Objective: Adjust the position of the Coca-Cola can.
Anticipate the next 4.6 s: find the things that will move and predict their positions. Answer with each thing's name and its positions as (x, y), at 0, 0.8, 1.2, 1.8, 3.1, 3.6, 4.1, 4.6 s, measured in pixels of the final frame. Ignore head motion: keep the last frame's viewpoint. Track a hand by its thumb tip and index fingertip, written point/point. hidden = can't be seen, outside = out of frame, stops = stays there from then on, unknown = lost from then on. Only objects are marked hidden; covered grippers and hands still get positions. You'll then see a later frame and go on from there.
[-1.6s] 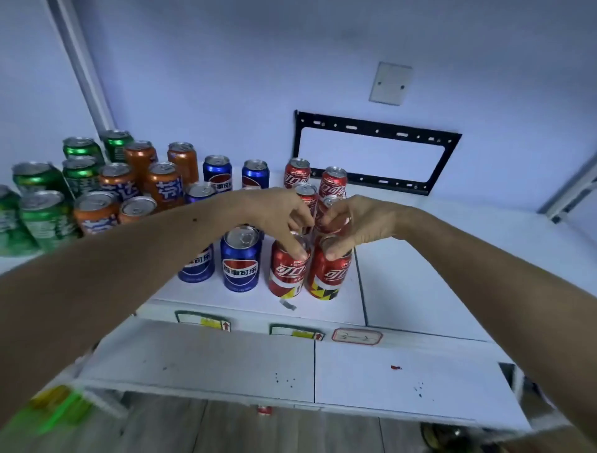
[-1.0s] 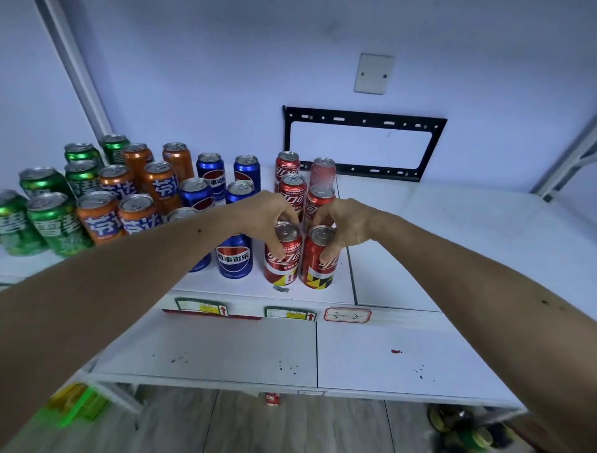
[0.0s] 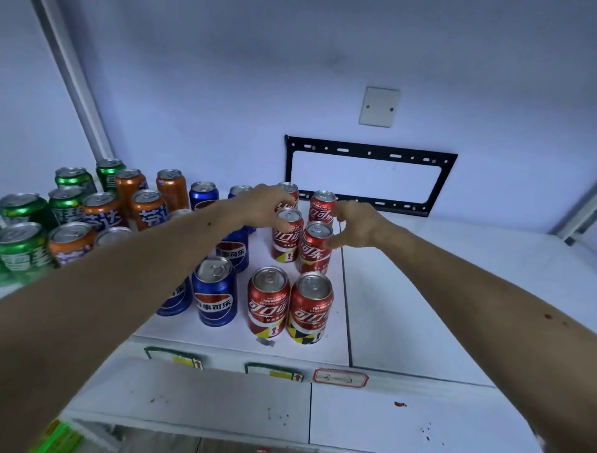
red Coca-Cola can: (286, 236) (286, 241) (285, 250) (281, 254) stops
red Coca-Cola can: (315, 248) (316, 251) (317, 256) (314, 264) stops
red Coca-Cola can: (287, 195) (287, 195) (287, 195) (287, 195) (295, 217) (295, 217) (279, 213) (279, 213)
red Coca-Cola can: (322, 207) (322, 207) (322, 207) (322, 207) (329, 224) (328, 225) (326, 216) (326, 216)
left hand: (291, 228)/(295, 201) (284, 249)/(297, 221) (281, 264)/(294, 235) (278, 237)/(297, 211) (297, 224)/(306, 202) (295, 227)/(307, 204) (273, 188)/(280, 168) (193, 203)/(209, 185)
right hand: (323, 246)/(327, 219) (314, 268)/(311, 234) (320, 276)/(310, 241) (344, 255)/(326, 228) (318, 243)/(328, 219) (317, 237)/(325, 222) (314, 189)/(318, 167) (218, 218)/(228, 200)

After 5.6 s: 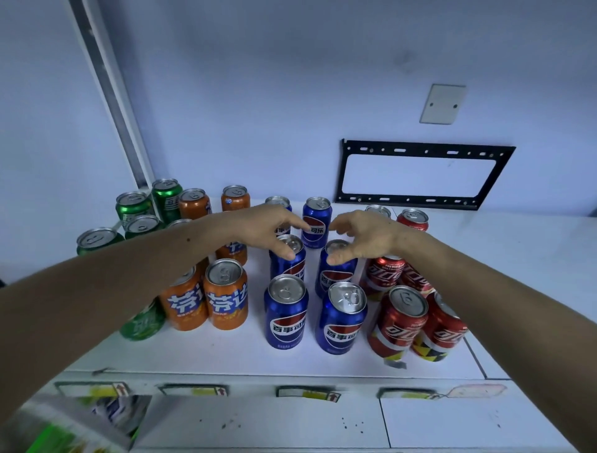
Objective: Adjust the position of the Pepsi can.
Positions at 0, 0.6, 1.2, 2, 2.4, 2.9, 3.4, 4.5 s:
blue Pepsi can: (287, 259) (287, 259) (287, 259) (290, 270) stops
blue Pepsi can: (336, 269) (336, 269) (336, 269) (337, 272) (337, 282) stops
blue Pepsi can: (277, 207) (277, 207) (277, 207) (277, 207) (277, 207) (284, 226) (296, 230) (296, 233)
blue Pepsi can: (316, 221) (316, 221) (316, 221) (316, 221) (316, 221) (323, 228) (336, 232) (310, 227)
left hand: (295, 253)/(311, 226) (287, 320)/(306, 282) (294, 249)/(293, 218) (302, 259)/(307, 228) (282, 203)/(284, 177) (293, 218)/(294, 200) (303, 223)/(307, 205) (224, 198)/(228, 179)
right hand: (326, 261)/(328, 229) (340, 331)/(328, 286) (333, 258)/(342, 228) (330, 270)/(331, 237) (312, 210)/(322, 183) (314, 220)/(317, 205) (330, 228)/(327, 207) (259, 200)/(260, 182)

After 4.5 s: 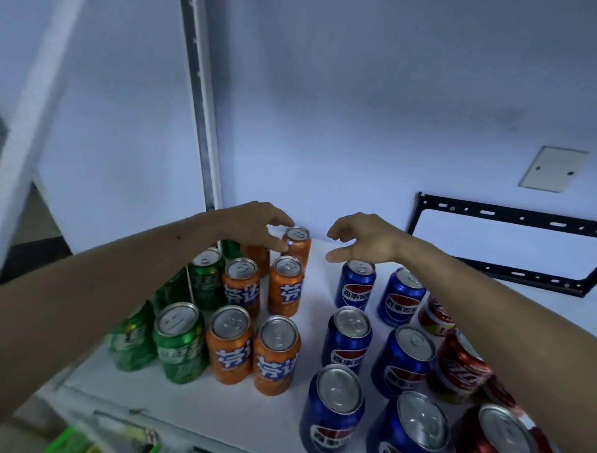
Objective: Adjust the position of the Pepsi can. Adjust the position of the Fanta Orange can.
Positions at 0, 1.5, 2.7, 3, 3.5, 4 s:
orange Fanta can: (285, 285) (285, 285) (285, 285) (285, 285) (277, 286) (295, 298)
orange Fanta can: (256, 256) (261, 245) (268, 248) (266, 242) stops
left hand: (289, 246)/(295, 223) (271, 241)/(276, 226) (274, 244)/(282, 230) (271, 242)/(281, 213) (236, 287)/(254, 262) (245, 293)/(267, 266)
right hand: (326, 255)/(327, 233) (296, 245)/(300, 221) (301, 250)/(313, 236) (299, 241)/(311, 222) (275, 283)/(288, 247) (279, 285)/(304, 264)

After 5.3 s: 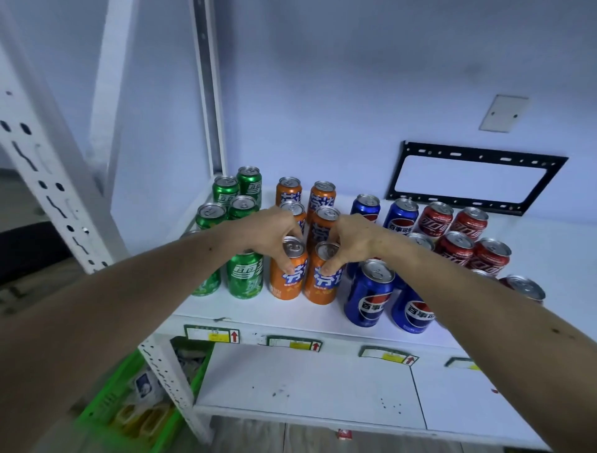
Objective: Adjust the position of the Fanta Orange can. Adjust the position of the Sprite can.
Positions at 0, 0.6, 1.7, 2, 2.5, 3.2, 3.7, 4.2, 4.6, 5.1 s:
green Sprite can: (211, 217) (211, 217) (211, 217) (211, 217) (213, 223) (217, 230) stops
green Sprite can: (243, 207) (243, 207) (243, 207) (243, 207) (246, 222) stops
green Sprite can: (249, 183) (249, 183) (249, 183) (249, 183) (249, 183) (249, 183) (249, 187) (257, 196) stops
left hand: (294, 273)/(300, 249) (270, 251)/(282, 209) (215, 235)/(222, 200) (226, 216)/(222, 191) (220, 230)/(223, 204) (234, 183)/(221, 165) (235, 193)/(228, 184) (233, 194)/(228, 183) (232, 194)/(233, 183) (231, 193)/(233, 180)
right hand: (321, 272)/(332, 251) (307, 257)/(318, 230) (228, 241)/(245, 226) (250, 212)/(252, 184) (244, 219)/(244, 203) (254, 192)/(250, 170) (251, 179)/(246, 164) (251, 189)/(260, 179) (250, 192)/(263, 181) (250, 193)/(265, 177)

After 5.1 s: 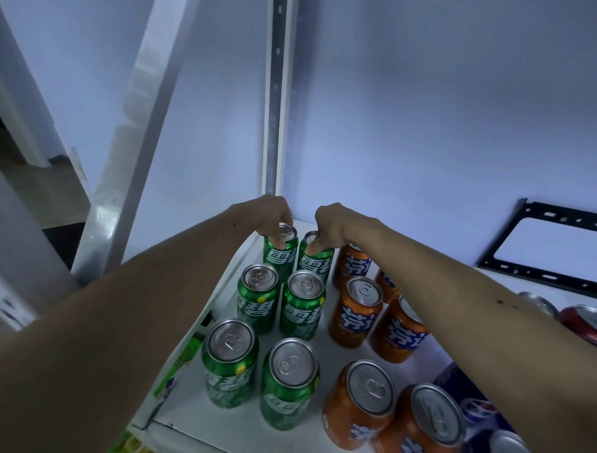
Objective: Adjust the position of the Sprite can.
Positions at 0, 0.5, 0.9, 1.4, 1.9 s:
left hand: (283, 250)/(287, 229) (292, 232)/(285, 196) (321, 214)/(304, 188) (380, 263)/(356, 227) (370, 257)/(370, 223)
right hand: (306, 253)/(330, 236) (312, 239)/(328, 221) (451, 270)/(459, 253) (532, 340)/(541, 322) (401, 265)/(410, 236)

